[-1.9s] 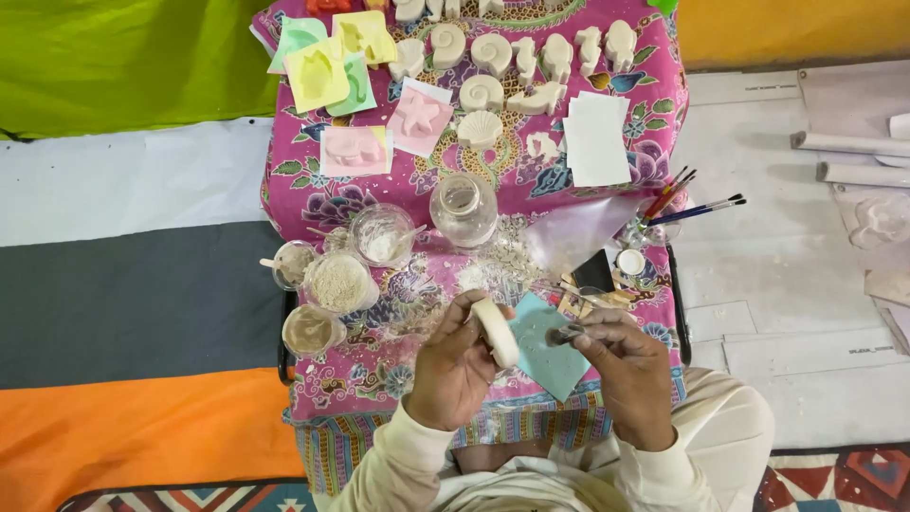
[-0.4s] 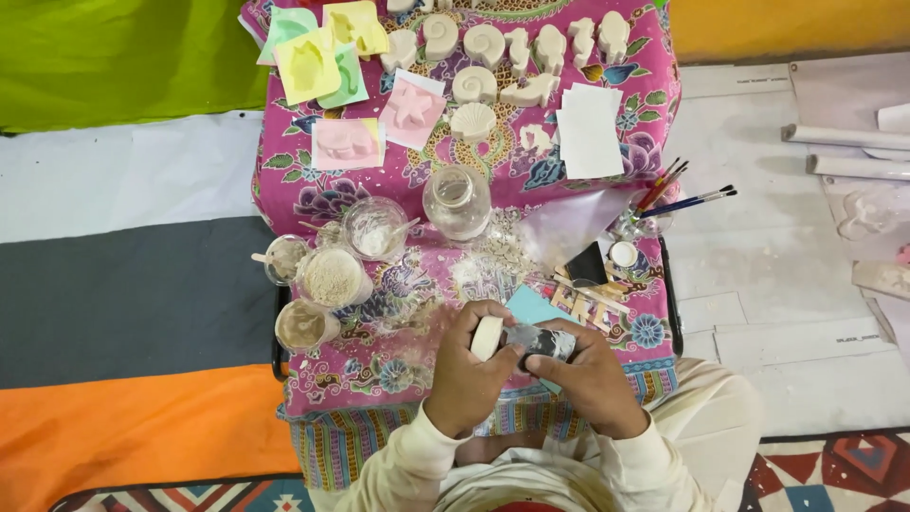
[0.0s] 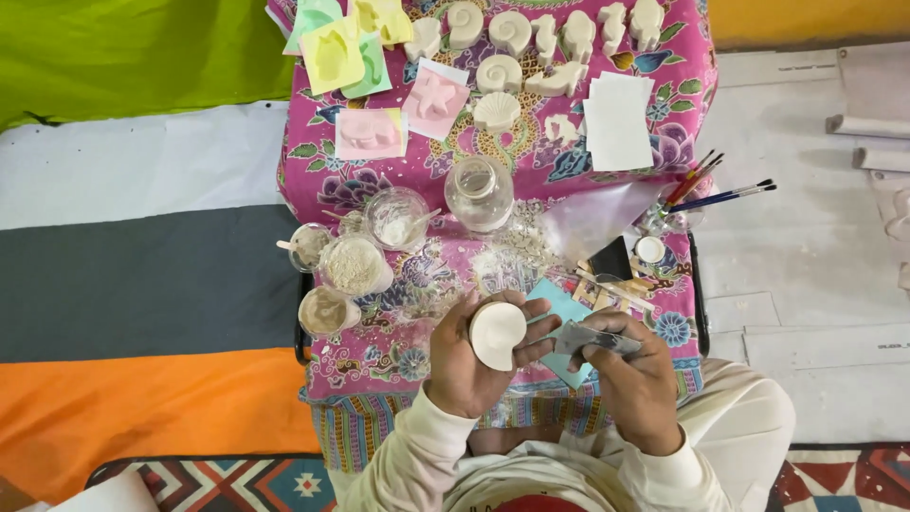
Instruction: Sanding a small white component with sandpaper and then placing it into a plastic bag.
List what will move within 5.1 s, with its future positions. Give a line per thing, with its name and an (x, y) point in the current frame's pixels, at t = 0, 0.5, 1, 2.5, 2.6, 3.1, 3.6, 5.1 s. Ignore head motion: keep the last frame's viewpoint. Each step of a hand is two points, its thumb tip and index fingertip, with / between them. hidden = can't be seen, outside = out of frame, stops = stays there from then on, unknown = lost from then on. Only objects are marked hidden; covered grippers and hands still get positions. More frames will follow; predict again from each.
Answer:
white plaster shell cast: (498, 334) (497, 340) (504, 325) (530, 313) (528, 311) (516, 316) (524, 321) (527, 319)
gray sandpaper piece: (594, 341) (578, 342) (549, 355) (537, 367) (537, 365) (541, 354) (545, 356) (541, 304)
left hand: (469, 297)/(518, 297) (465, 307)/(514, 298) (475, 297)/(492, 292) (536, 358)/(517, 271) (531, 361)/(515, 270) (529, 364)/(515, 285) (523, 338)/(524, 304) (534, 359)/(522, 292)
right hand: (591, 353)/(584, 330) (571, 355)/(559, 329) (541, 363)/(531, 329) (559, 381)/(536, 342) (557, 381)/(539, 346) (557, 377)/(537, 342) (558, 376)/(539, 342) (548, 323)/(536, 289)

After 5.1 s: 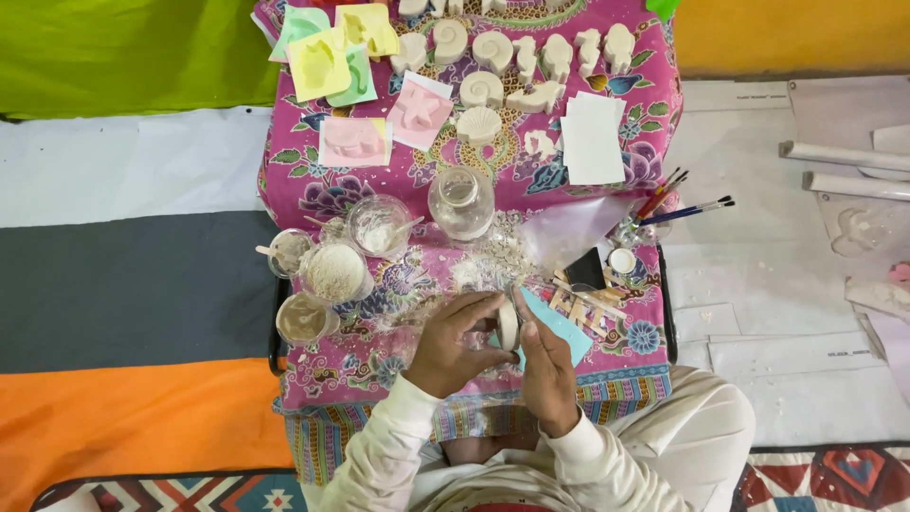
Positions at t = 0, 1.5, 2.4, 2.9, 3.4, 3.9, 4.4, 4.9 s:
white plaster shell cast: (508, 324) (499, 318) (500, 326) (518, 337) (523, 341) (521, 310) (524, 303) (497, 277)
gray sandpaper piece: (520, 310) (512, 319) (510, 323) (527, 304) (534, 300) (528, 266) (534, 262) (562, 276)
left hand: (514, 363)/(503, 298) (505, 354)/(494, 295) (497, 360)/(493, 295) (524, 377)/(515, 304) (527, 382)/(523, 305) (524, 350)/(518, 275) (526, 347)/(523, 269) (506, 327)/(490, 247)
right hand: (527, 328)/(515, 296) (523, 334)/(510, 304) (522, 349)/(506, 303) (545, 356)/(528, 306) (550, 353)/(536, 305) (544, 318)/(530, 270) (550, 305)/(533, 257) (538, 421)/(520, 410)

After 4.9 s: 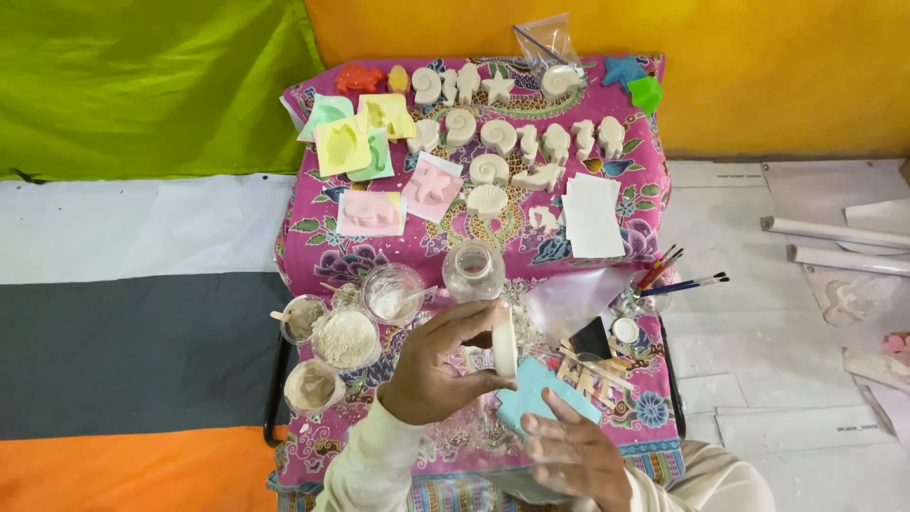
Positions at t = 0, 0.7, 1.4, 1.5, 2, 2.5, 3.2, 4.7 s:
white plaster shell cast: (505, 343) (521, 369) (523, 389) (524, 390) (528, 390) (526, 388) (510, 369) (516, 370)
gray sandpaper piece: (563, 343) (591, 359) (557, 398) (581, 353) (588, 364) (585, 392) (567, 335) (561, 331)
left hand: (513, 392)/(499, 314) (517, 395)/(516, 348) (518, 435)/(528, 364) (517, 431)/(526, 362) (514, 428)/(529, 361) (520, 429)/(520, 350) (523, 418)/(503, 336) (502, 382)/(516, 368)
right hand: (543, 492)/(525, 479) (586, 387)/(587, 348) (555, 387)/(552, 380) (577, 346)/(587, 326) (575, 364)/(580, 334) (559, 385)/(569, 356) (569, 365)/(568, 322) (570, 355)/(561, 331)

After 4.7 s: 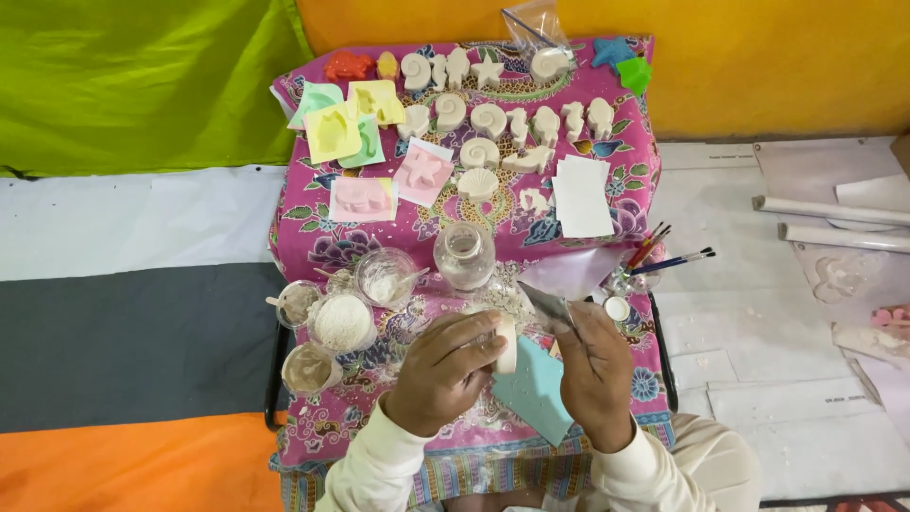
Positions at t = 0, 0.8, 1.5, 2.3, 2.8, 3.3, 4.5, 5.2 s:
white plaster shell cast: (505, 344) (506, 347) (503, 344) (484, 338) (475, 331) (487, 333) (487, 337) (490, 361)
gray sandpaper piece: (547, 304) (519, 324) (513, 354) (537, 468) (572, 323) (549, 334) (553, 314) (583, 334)
left hand: (492, 357)/(503, 340) (502, 356)/(505, 342) (505, 359)/(512, 339) (493, 388)/(468, 301) (434, 330)/(489, 312) (449, 329)/(495, 317) (448, 334)/(498, 314) (476, 348)/(503, 322)
right hand: (556, 327)/(547, 305) (531, 365)/(520, 324) (519, 389)/(507, 355) (577, 492)/(537, 456) (595, 339)/(620, 300) (543, 349)/(534, 324) (576, 328)/(561, 307) (583, 352)/(597, 319)

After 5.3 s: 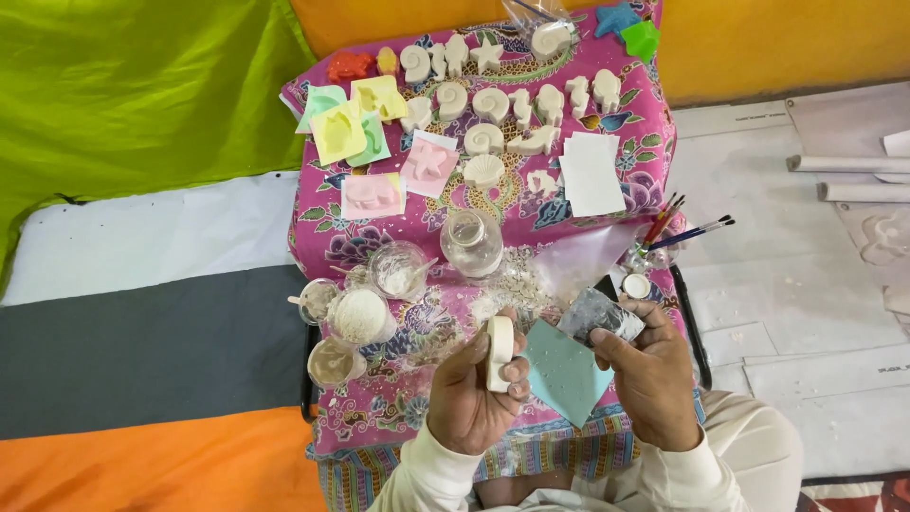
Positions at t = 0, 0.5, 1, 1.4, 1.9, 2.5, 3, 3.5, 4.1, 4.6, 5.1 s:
white plaster shell cast: (499, 353) (511, 340) (528, 359) (526, 357) (526, 357) (523, 357) (523, 354) (506, 334) (501, 322) (498, 346) (505, 341)
gray sandpaper piece: (599, 319) (614, 335) (597, 364) (565, 411) (560, 385) (591, 373) (552, 407) (562, 409) (588, 354) (596, 352) (578, 352)
left hand: (482, 341)/(512, 312) (521, 370)/(495, 351) (529, 380)/(500, 378) (529, 377)/(496, 380) (528, 377)/(499, 379) (532, 379)/(500, 375) (518, 374)/(495, 369) (501, 340)/(487, 299) (477, 342)/(490, 288) (474, 324)/(518, 309) (471, 324)/(501, 305)
right hand: (601, 338)/(615, 304) (617, 346)/(611, 335) (591, 376)/(591, 346) (548, 406)/(544, 383) (559, 397)/(548, 361) (578, 381)/(580, 343) (541, 409)/(542, 386) (558, 413)/(552, 408) (619, 351)/(581, 313) (639, 350)/(584, 310) (620, 353)/(567, 317)

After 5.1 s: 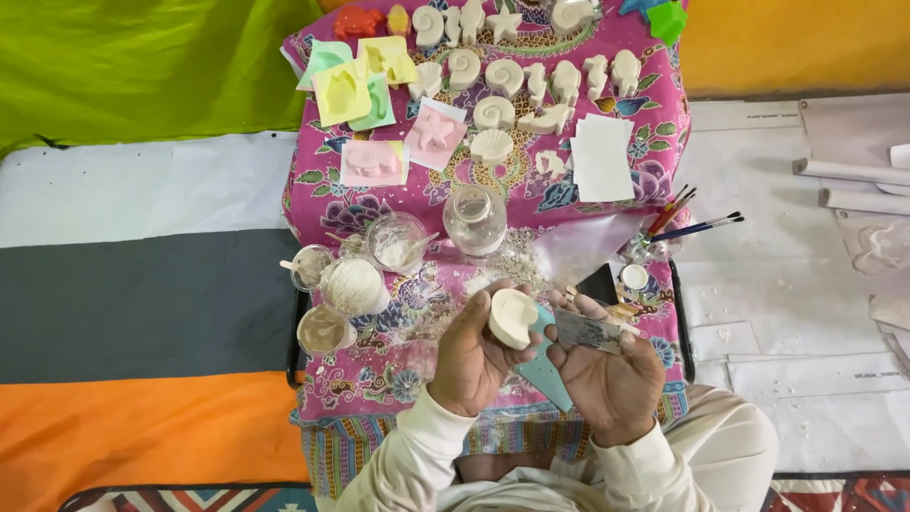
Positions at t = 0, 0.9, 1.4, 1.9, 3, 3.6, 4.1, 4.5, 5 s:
white plaster shell cast: (512, 319) (506, 323) (491, 335) (473, 337) (491, 301) (494, 311) (497, 314) (499, 312) (495, 304)
gray sandpaper piece: (587, 333) (569, 348) (551, 328) (500, 336) (551, 272) (560, 293) (546, 320) (532, 314) (515, 340)
left hand: (479, 298)/(510, 282) (520, 348)/(495, 287) (462, 327)/(500, 299) (457, 316)/(487, 305) (454, 274)/(493, 263) (457, 275)/(502, 263) (481, 299)/(508, 267) (484, 305)/(511, 264) (482, 313)/(500, 261)
right hand: (630, 337)/(579, 297) (601, 347)/(569, 332) (566, 330)/(557, 322) (511, 362)/(496, 332) (565, 291)/(554, 271) (557, 306)/(571, 265) (542, 306)/(541, 308) (524, 302)/(522, 304) (508, 319)/(503, 320)

